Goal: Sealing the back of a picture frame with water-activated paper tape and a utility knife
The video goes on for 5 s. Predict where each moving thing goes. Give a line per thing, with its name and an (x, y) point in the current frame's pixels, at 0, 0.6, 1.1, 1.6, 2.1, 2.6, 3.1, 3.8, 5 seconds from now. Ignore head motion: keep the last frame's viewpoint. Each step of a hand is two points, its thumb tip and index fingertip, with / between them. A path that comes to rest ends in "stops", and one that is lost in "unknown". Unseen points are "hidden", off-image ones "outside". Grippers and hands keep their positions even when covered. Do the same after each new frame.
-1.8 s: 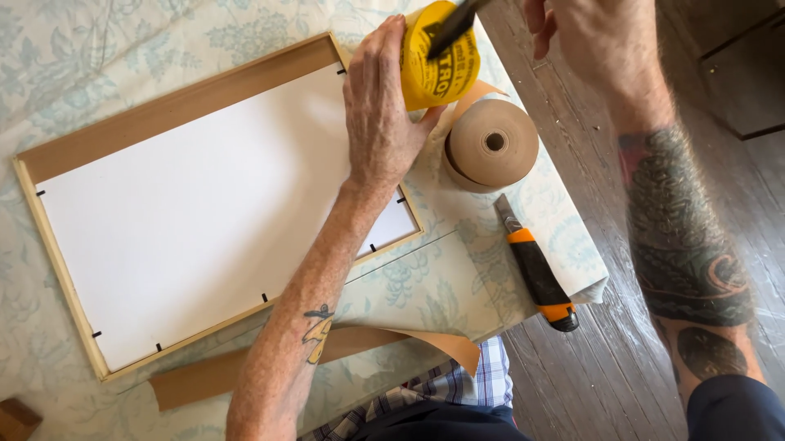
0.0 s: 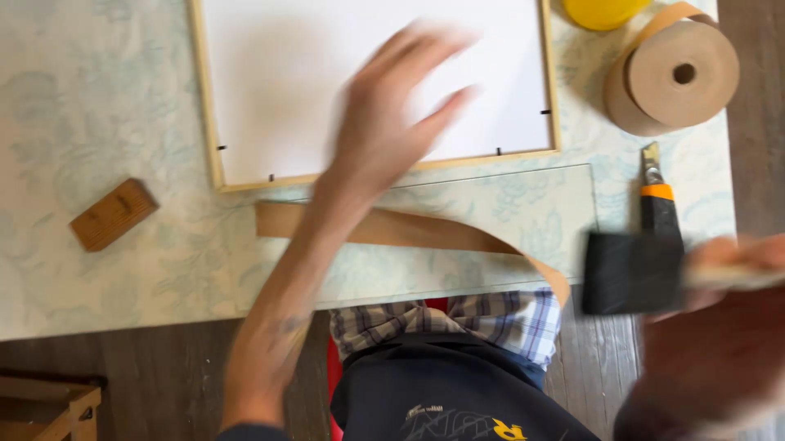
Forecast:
black foam brush with wooden handle: (681, 274) (476, 247) (363, 240) (352, 245) (489, 236) (618, 222) (434, 255) (519, 235) (602, 218)
cut strip of brown paper tape: (411, 229) (407, 222) (407, 222) (393, 226) (404, 228) (421, 228) (392, 232) (402, 232) (421, 230)
left hand: (468, 88)/(464, 36) (289, 249)/(289, 233) (285, 259)/(294, 242) (282, 258)/(289, 244) (290, 258)/(293, 245) (288, 256)/(298, 244) (285, 260)/(289, 244) (290, 260)/(294, 246) (299, 257)/(297, 240)
right hand: (782, 311)/(758, 298) (524, 243)/(495, 235) (388, 236)/(376, 226) (366, 245)/(363, 237) (503, 237)/(499, 230) (648, 220)/(639, 213) (486, 260)/(465, 251) (537, 241)/(530, 229) (621, 219)/(618, 209)

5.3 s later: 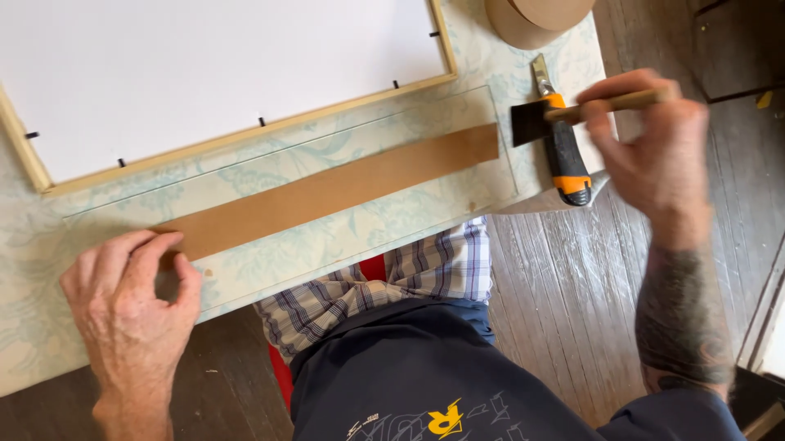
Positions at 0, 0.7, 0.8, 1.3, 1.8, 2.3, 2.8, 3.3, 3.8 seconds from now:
black foam brush with wooden handle: (567, 113) (304, 147) (221, 197) (89, 276) (117, 239) outside outside hidden hidden
cut strip of brown paper tape: (331, 190) (287, 203) (262, 209) (297, 216) (283, 203) (281, 206) (285, 212) (296, 202) (312, 191)
left hand: (180, 254)/(172, 238) (382, 242)/(323, 209) (396, 228)/(333, 208) (392, 227)/(336, 224) (385, 226)/(315, 207) (381, 227)/(319, 208) (349, 233)/(348, 257) (347, 225)/(303, 201) (336, 210)/(301, 182)
right hand: (594, 105)/(588, 98) (282, 155)/(294, 137) (215, 212)/(231, 188) (80, 300)/(102, 262) (102, 259)/(132, 231) outside outside unknown

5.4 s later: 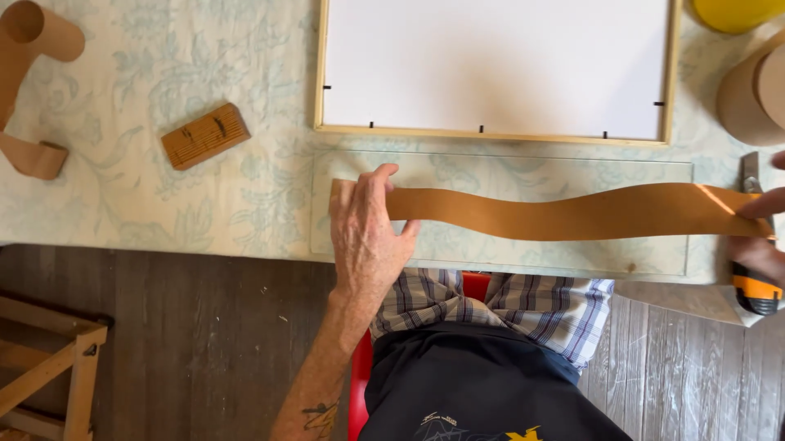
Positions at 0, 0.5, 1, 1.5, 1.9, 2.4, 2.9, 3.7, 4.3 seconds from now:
cut strip of brown paper tape: (540, 220) (508, 168) (481, 123) (487, 127) (491, 127) (485, 131) (491, 132) (490, 131) (499, 129)
left hand: (416, 223)/(393, 171) (339, 179)/(334, 162) (334, 119)/(333, 69) (338, 126)/(338, 80) (339, 126)/(339, 81) (331, 123)/(326, 102) (340, 128)/(337, 83) stops
right hand: (746, 250)/(746, 214) (724, 157)/(743, 153) (673, 131)/(694, 147) (664, 142)/(685, 154) (667, 140)/(691, 151) (663, 143)/(669, 139) (659, 150)/(668, 142) (658, 153)/(673, 141) (672, 148)/(693, 123)

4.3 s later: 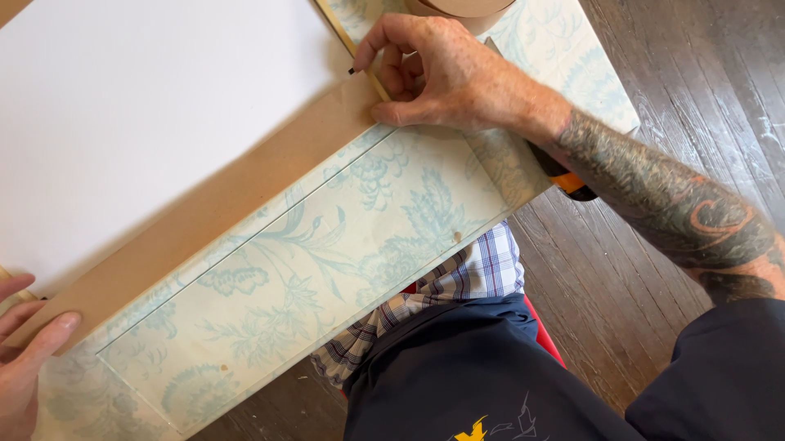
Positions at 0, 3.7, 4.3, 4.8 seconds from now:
cut strip of brown paper tape: (211, 211) (283, 158) (193, 237) (240, 189)
left hand: (73, 317)/(30, 277) (105, 322)/(37, 297) (111, 325)/(5, 309) (107, 324)/(2, 308)
right hand: (372, 112)/(364, 77) (488, 24)/(512, 25) unknown

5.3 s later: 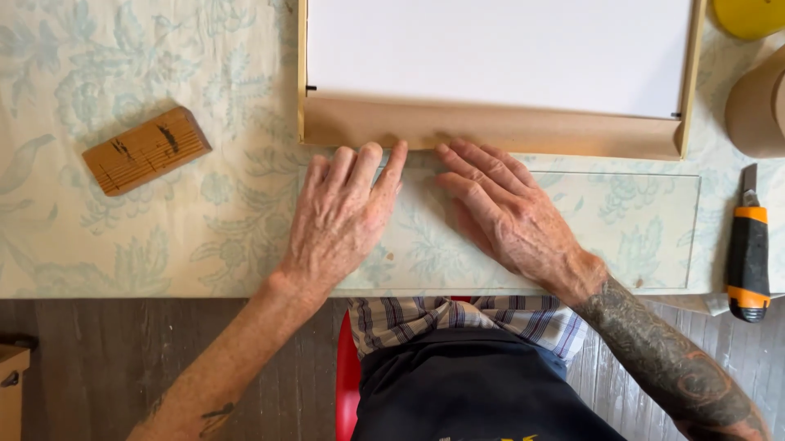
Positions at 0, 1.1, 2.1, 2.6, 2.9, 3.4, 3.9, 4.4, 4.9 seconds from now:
left hand: (380, 179)/(398, 143) (380, 193)/(366, 147) (448, 194)/(452, 146) (488, 198)/(480, 149) (519, 198)/(536, 148) (524, 192)/(548, 147) (532, 197)/(547, 147) (548, 202)/(547, 150) (635, 208)/(664, 161)
right hand: (451, 202)/(438, 174) (481, 214)/(482, 174) (470, 213)/(482, 173) (543, 223)/(569, 177) (546, 212)/(568, 166) (573, 210)/(589, 176) (581, 212)/(611, 169) (639, 216)/(672, 173) (683, 207)/(700, 167)

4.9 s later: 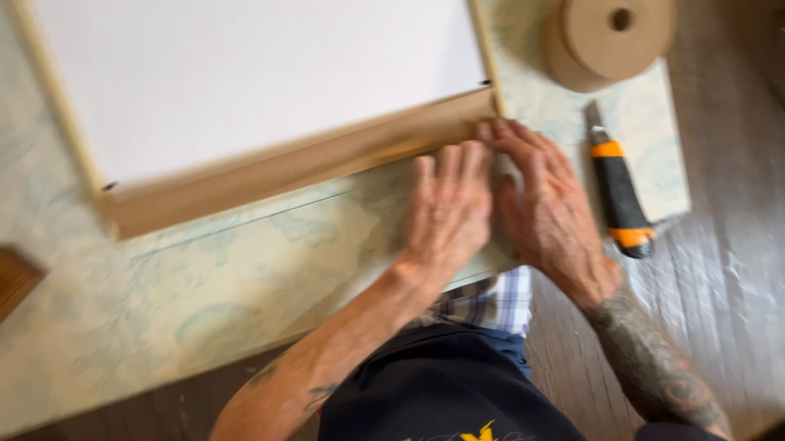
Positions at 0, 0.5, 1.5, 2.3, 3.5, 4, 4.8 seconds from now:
left hand: (480, 186)/(482, 134) (350, 217)/(320, 172) outside/(362, 360) outside/(293, 330) (136, 226)/(125, 233) (138, 236)/(117, 232) (142, 232)/(127, 217)
right hand: (508, 176)/(502, 136) (508, 188)/(497, 142) outside/(347, 165) (315, 260)/(282, 193) (347, 172)/(348, 163) (188, 218)/(156, 207) (260, 195)/(228, 187)

